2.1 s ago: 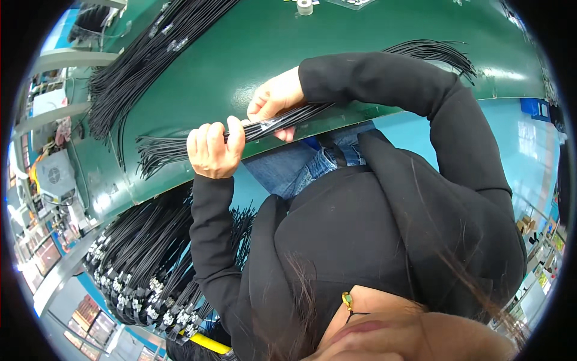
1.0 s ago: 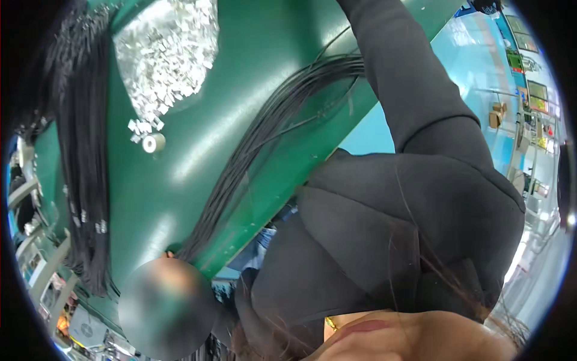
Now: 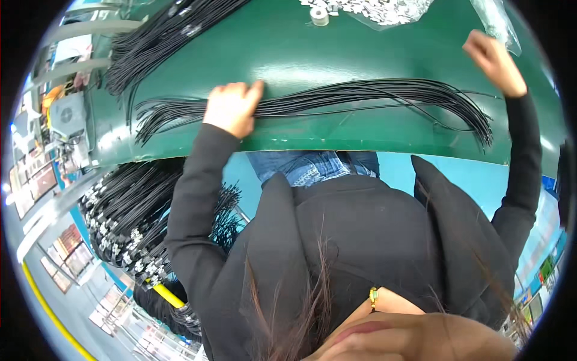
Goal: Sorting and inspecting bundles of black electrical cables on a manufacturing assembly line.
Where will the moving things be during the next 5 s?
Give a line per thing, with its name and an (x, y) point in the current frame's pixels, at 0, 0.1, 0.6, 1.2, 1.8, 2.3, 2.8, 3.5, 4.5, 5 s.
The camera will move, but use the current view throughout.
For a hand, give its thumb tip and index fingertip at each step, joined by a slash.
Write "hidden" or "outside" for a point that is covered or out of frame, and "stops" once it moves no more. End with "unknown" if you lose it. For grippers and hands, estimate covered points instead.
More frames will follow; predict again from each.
bundle of black cables: (316, 97) (310, 96) (179, 73) (255, 99) (260, 90) (258, 89) (256, 87) (232, 75) (238, 75) (238, 67)
left hand: (250, 106)/(261, 82) (265, 106)/(272, 86) (196, 54)/(186, 51) (134, 101)/(138, 105) (122, 110)/(125, 111) (134, 108)/(131, 115) (134, 101)/(133, 108) (136, 111)/(144, 120) (140, 118)/(139, 122) (142, 114)/(139, 119)
right hand: (479, 59)/(486, 62) (438, 108)/(445, 107) (183, 154)/(147, 93) (351, 107)/(352, 94) (416, 117)/(417, 111) (419, 86)/(406, 75) (418, 86)/(386, 79) (412, 83)/(377, 78) (410, 58)/(376, 50) (421, 85)/(412, 67)

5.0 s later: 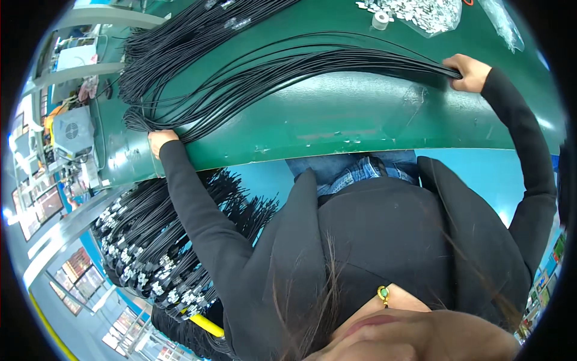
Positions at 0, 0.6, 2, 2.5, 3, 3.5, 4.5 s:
bundle of black cables: (284, 70) (302, 87) (275, 78) (263, 83) (286, 76) (295, 75) (254, 85)
left hand: (160, 133)/(156, 139) (158, 136)/(154, 141) (161, 132)/(155, 137) (161, 132)/(156, 136) (159, 133)/(153, 137) (244, 76)/(235, 62) (328, 24)/(319, 22)
right hand: (454, 82)/(444, 67) (452, 82)/(446, 66) (297, 85)/(296, 64) (286, 98)/(285, 91) (325, 88)/(327, 82) (344, 86)/(347, 83) (420, 73)/(415, 62)

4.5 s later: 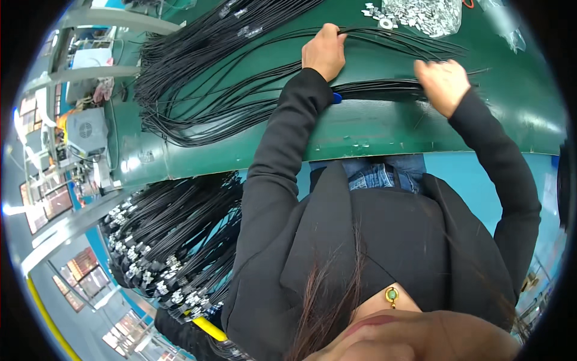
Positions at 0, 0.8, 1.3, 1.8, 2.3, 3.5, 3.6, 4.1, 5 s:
bundle of black cables: (270, 90) (326, 81) (305, 82) (304, 75) (318, 69) (313, 68) (306, 64) (312, 55) (312, 55)
left hand: (340, 34)/(332, 32) (348, 86)/(356, 68) (326, 101)/(305, 70) (326, 99)/(310, 72) (336, 91)/(336, 76) (417, 77)/(427, 59) (418, 64)/(423, 47) (395, 96)/(402, 85) (443, 97)/(446, 93)
right hand: (427, 79)/(422, 69) (439, 71)/(433, 47) (415, 83)/(414, 56) (431, 66)/(436, 47) (420, 81)/(420, 71) outside outside (448, 16)/(441, 19) (478, 101)/(471, 95)

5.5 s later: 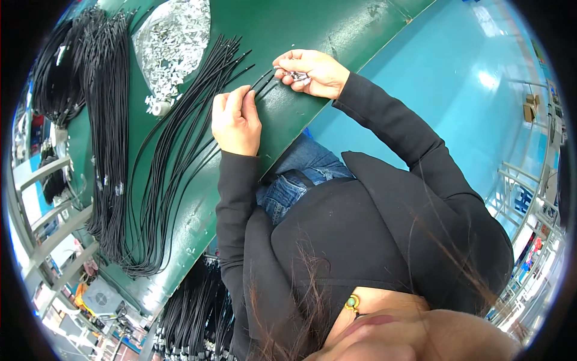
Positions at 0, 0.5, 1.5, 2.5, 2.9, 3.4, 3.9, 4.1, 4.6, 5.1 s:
handful of small white label sleeves: (298, 78) (292, 81) (288, 80) (287, 76) (292, 66) (285, 71) (297, 68) (302, 67) (317, 81) (295, 75)
single black cable: (191, 179) (191, 179) (191, 179) (192, 182) (192, 183) (192, 181) (190, 180) (206, 165) (226, 179) (204, 186)
left hand: (249, 93)/(248, 88) (247, 94)/(245, 89) (247, 94)/(243, 89) (258, 89)/(254, 88) (260, 92)/(258, 92) (263, 92)/(262, 90) (260, 100)/(257, 98) (220, 155)/(219, 154) (179, 234)/(176, 230) (254, 102)/(251, 97)
right hand: (283, 62)/(277, 64) (275, 69)/(267, 68) (274, 61)/(272, 63) (274, 56)/(277, 61) (273, 59)/(277, 61) (265, 73)/(269, 75) (274, 75)/(277, 80) (285, 71)/(290, 75) (306, 89)/(312, 89) (278, 58)/(276, 69)

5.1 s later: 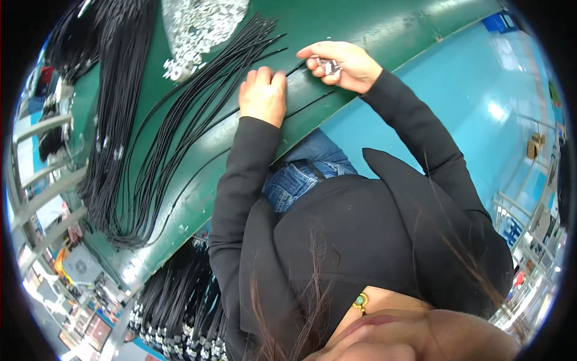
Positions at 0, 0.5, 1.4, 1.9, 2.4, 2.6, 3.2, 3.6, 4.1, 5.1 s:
handful of small white label sleeves: (328, 66) (323, 67) (322, 67) (323, 68) (323, 70) (323, 71) (325, 74) (327, 75) (324, 79) (350, 68)
single black cable: (209, 128) (210, 129) (210, 129) (210, 129) (210, 128) (210, 128) (211, 129) (211, 130) (215, 128) (201, 158)
left hand: (280, 84)/(279, 78) (277, 76)/(278, 72) (278, 77)/(278, 72) (280, 77)/(280, 74) (279, 78)/(280, 72) (278, 78)/(280, 71) (289, 72)/(288, 68) (290, 76)/(290, 73) (299, 74)/(297, 68) (185, 177)/(182, 175)

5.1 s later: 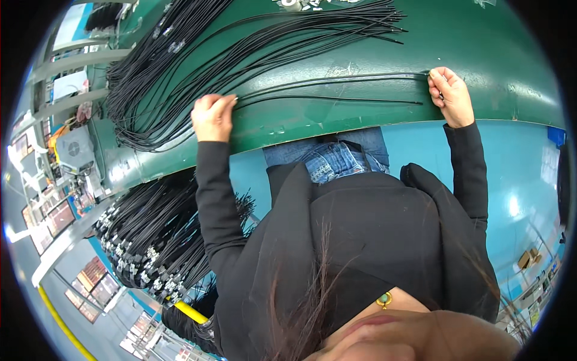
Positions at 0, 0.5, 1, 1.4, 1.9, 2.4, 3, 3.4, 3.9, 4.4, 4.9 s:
handful of small white label sleeves: (440, 93) (439, 84) (441, 98) (417, 74) (414, 75) (419, 81) (416, 62) (422, 80) (419, 82) (420, 82) hidden
single black cable: (261, 91) (299, 91) (271, 98) stops
single black cable: hidden hidden hidden (270, 70) (293, 74) (296, 72) (297, 76) (297, 75) (297, 75) (297, 76) (290, 78)
left hand: (235, 102)/(233, 98) (198, 123)/(197, 117) (222, 96)/(220, 88) (330, 55)/(330, 47) (386, 62)/(387, 54) (385, 57)/(389, 53) (396, 65)/(397, 62) (394, 61)/(392, 59) (392, 64)/(392, 63) (395, 65)/(397, 59) (397, 67)/(395, 61)
right hand: (432, 70)/(431, 75) (425, 78)/(426, 83) (426, 91)/(428, 92) (412, 53)/(402, 52) (411, 52)/(406, 54) (413, 58)/(405, 53) (403, 58)/(397, 61) (418, 54)/(406, 55) (412, 58)/(400, 58) (409, 57)/(402, 60) (403, 59)/(400, 64)

